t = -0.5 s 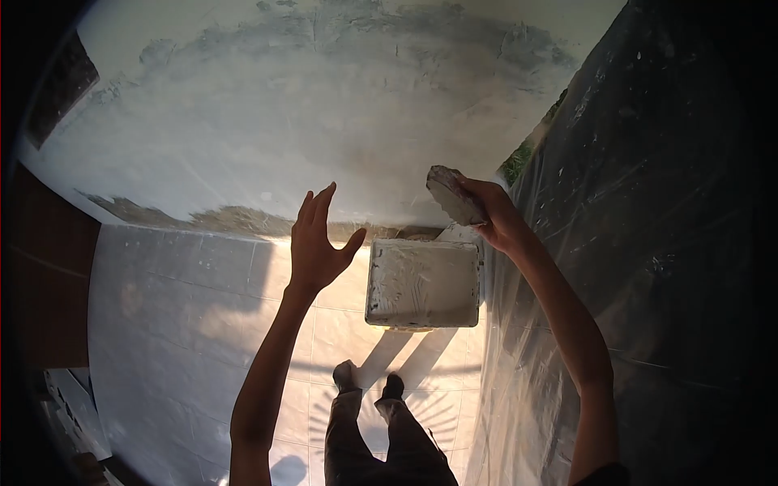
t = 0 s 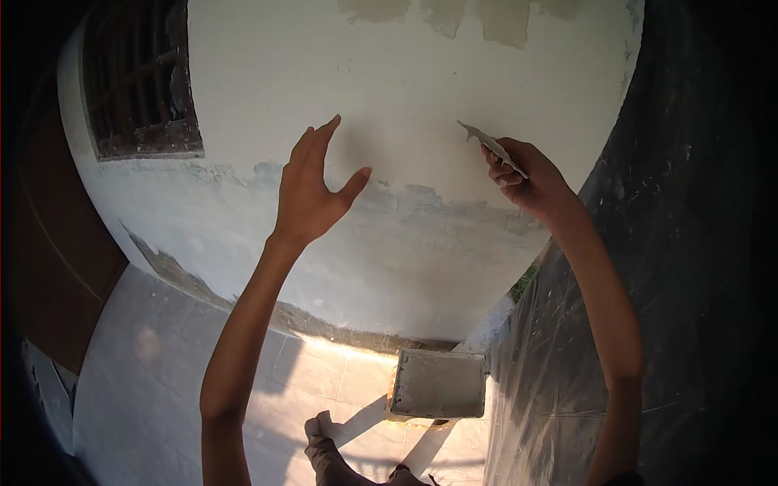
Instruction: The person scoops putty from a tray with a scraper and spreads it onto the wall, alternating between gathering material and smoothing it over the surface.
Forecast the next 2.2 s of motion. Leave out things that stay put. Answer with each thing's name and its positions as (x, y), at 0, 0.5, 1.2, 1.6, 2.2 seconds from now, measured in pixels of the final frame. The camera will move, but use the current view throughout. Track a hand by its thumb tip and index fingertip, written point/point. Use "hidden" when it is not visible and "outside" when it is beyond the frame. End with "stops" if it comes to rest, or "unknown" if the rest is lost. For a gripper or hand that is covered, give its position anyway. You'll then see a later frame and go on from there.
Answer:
putty-covered scraper: (491, 147) outside outside outside outside
left hand: (365, 173)/(337, 120) (278, 26)/outside (289, 22)/outside (287, 22)/outside unknown
right hand: (495, 141)/(487, 146) outside outside outside outside

